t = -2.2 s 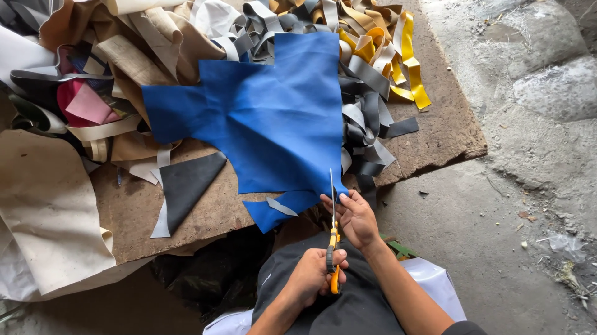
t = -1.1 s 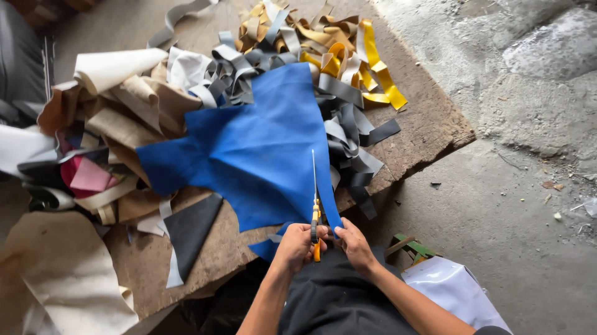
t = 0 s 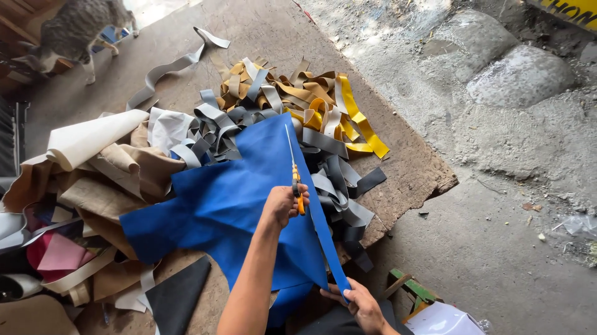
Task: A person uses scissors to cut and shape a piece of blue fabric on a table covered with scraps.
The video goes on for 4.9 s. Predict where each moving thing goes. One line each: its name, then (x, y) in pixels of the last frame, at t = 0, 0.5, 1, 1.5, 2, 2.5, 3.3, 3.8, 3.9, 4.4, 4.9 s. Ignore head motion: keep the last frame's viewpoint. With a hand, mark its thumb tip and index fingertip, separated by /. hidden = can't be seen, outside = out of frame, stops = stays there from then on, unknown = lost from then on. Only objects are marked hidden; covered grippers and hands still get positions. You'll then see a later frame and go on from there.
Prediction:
orange-handled scissors: (296, 177) (261, 117) (281, 292) outside outside outside outside outside outside (316, 305) (309, 248)
large blue fabric piece: (244, 207) (252, 217) (252, 217) (252, 217) (246, 219) (248, 226) (250, 223) stops
blue fabric strip: (319, 221) (327, 228) (334, 213) (342, 171) stops
left hand: (305, 187)/(309, 191) (269, 120)/(273, 121) (299, 312)/(304, 317) outside outside outside outside outside outside (333, 334)/outside (319, 267)/(323, 270)
right hand: (345, 290)/(331, 277) (348, 289)/(337, 281) (349, 213)/(343, 215) (335, 255)/(342, 242) (315, 253)/(315, 252) (324, 279)/(329, 279) (331, 280)/(324, 271) (328, 292)/(320, 291) (329, 294)/(321, 295) (328, 308)/(317, 302) (335, 307)/(320, 297)

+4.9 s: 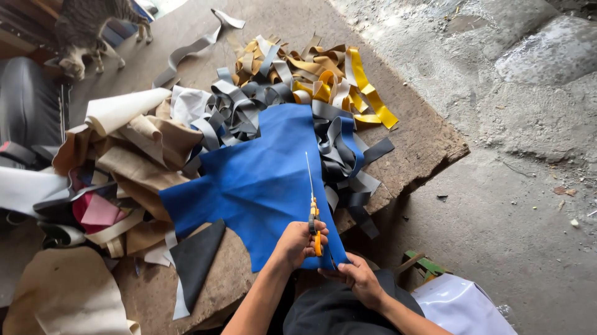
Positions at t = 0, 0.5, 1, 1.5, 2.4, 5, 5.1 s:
orange-handled scissors: (314, 208) (306, 155) (295, 114) (251, 206) (184, 297) hidden (173, 292)
large blue fabric piece: (261, 186) (253, 181) (278, 192) (260, 184) stops
blue fabric strip: hidden (323, 210) (322, 195) (329, 182) (378, 104) (219, 91) (219, 91)
left hand: (323, 225)/(327, 230) (314, 166)/(316, 169) (297, 127)/(304, 127) (267, 219)/(270, 221) (198, 301)/(205, 305) unknown
right hand: (339, 265)/(326, 256) (345, 262)/(344, 267) (353, 261)/(348, 263) (364, 201)/(370, 195) (320, 92)/(325, 85) (500, 315)/(500, 321) (501, 315)/(502, 321)

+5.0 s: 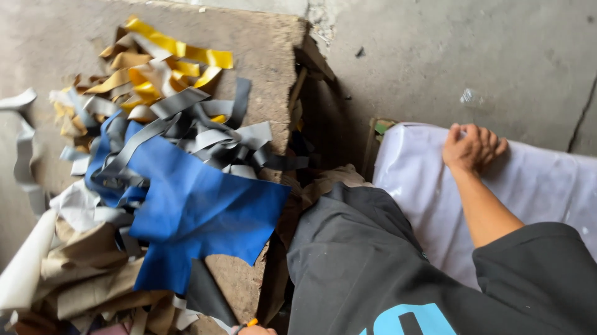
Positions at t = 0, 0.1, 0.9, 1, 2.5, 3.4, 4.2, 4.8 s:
orange-handled scissors: hidden (227, 332) (306, 269) (302, 269) (289, 244) stops
large blue fabric piece: (198, 209) (198, 209) (183, 220) (181, 223) (185, 233) (184, 235) (193, 230) (189, 231)
right hand: (459, 126)/(463, 129) (460, 124)/(464, 127) (255, 198)/(258, 198) (253, 200)/(258, 199) (268, 207)/(261, 207) (266, 211)/(268, 213) (278, 208)/(280, 213) (277, 206)/(286, 212)

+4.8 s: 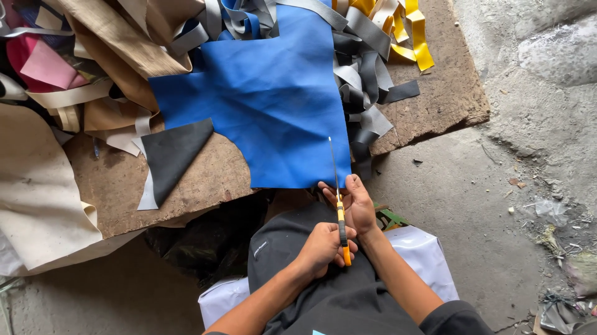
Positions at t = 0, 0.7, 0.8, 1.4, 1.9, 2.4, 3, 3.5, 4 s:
orange-handled scissors: (340, 208) (329, 180) (328, 165) (325, 103) (324, 44) (327, 4) outside (305, 33) hidden
large blue fabric piece: (272, 104) (271, 103) (268, 105) (269, 93) (284, 110) (282, 103) (277, 102) (281, 105) (281, 105)
blue fabric strip: hidden hidden hidden (326, 143) (327, 121) (330, 107) (330, 99) (341, 104) (354, 33)
left hand: (355, 232)/(353, 240) (343, 207)/(342, 209) (341, 192)/(339, 194) (330, 120)/(329, 128) (330, 60)/(326, 64) (336, 15)/(333, 31) outside/(329, 15) (312, 59)/(319, 68) unknown
right hand: (349, 177)/(350, 188) (349, 186)/(346, 196) (349, 187)/(344, 199) (352, 187)/(351, 196) (355, 186)/(353, 194) (357, 182)/(355, 189) (363, 180)/(352, 181) (361, 172)/(359, 180) (350, 1)/outside

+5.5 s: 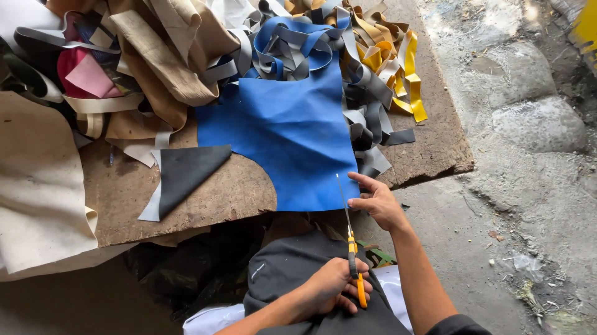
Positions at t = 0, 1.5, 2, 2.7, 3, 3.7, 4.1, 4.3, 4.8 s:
orange-handled scissors: (352, 242) (341, 221) (340, 205) (340, 172) (340, 169) (346, 134) (345, 116) (345, 113) (344, 96)
large blue fabric piece: (289, 135) (293, 137) (296, 139) (301, 135) (300, 132) (298, 130) (291, 127) (288, 125) (281, 122)
blue fabric strip: hidden hidden hidden (338, 187) (340, 178) (343, 167) (343, 162) (344, 160) (350, 155)
left hand: (367, 267)/(367, 275) (350, 248)/(349, 251) (348, 231)/(347, 234) (347, 197)/(346, 201) (345, 190)/(344, 195) (350, 152)/(350, 155) (346, 133)/(348, 135) (346, 129)/(348, 131) (345, 111)/(347, 114)
right hand: (348, 204)/(348, 175) (348, 221)/(354, 178) (349, 227)/(358, 185) (353, 237)/(361, 195) (356, 236)/(365, 195) (360, 238)/(369, 198) (356, 235)/(368, 200) (355, 236)/(367, 201) (360, 232)/(374, 206)

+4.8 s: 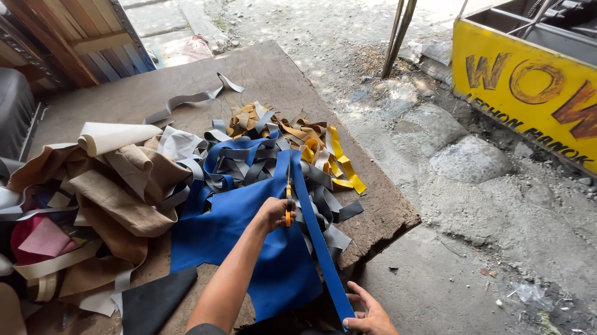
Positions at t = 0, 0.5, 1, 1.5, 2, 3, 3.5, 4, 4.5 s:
orange-handled scissors: (289, 194) (267, 229) outside (296, 325) (321, 334) (327, 328) (317, 311) (312, 297) (311, 280)
large blue fabric piece: (238, 233) (244, 239) (244, 239) (244, 239) (245, 236) (247, 248) (245, 249) (254, 245) (260, 240)
blue fabric strip: (317, 237) (326, 254) (292, 128) (272, 119) stops
left hand: (293, 205)/(295, 207) (279, 246)/(279, 247) outside outside outside outside outside (326, 321)/(327, 326) (320, 304)/(324, 306)
right hand: (343, 319)/(350, 284) (353, 310)/(358, 281) (262, 131)/(264, 90) (313, 289)/(326, 271) (306, 240)/(309, 229) (316, 292)/(309, 262) (317, 302)/(311, 260) (325, 310)/(326, 266) (330, 317)/(333, 276)

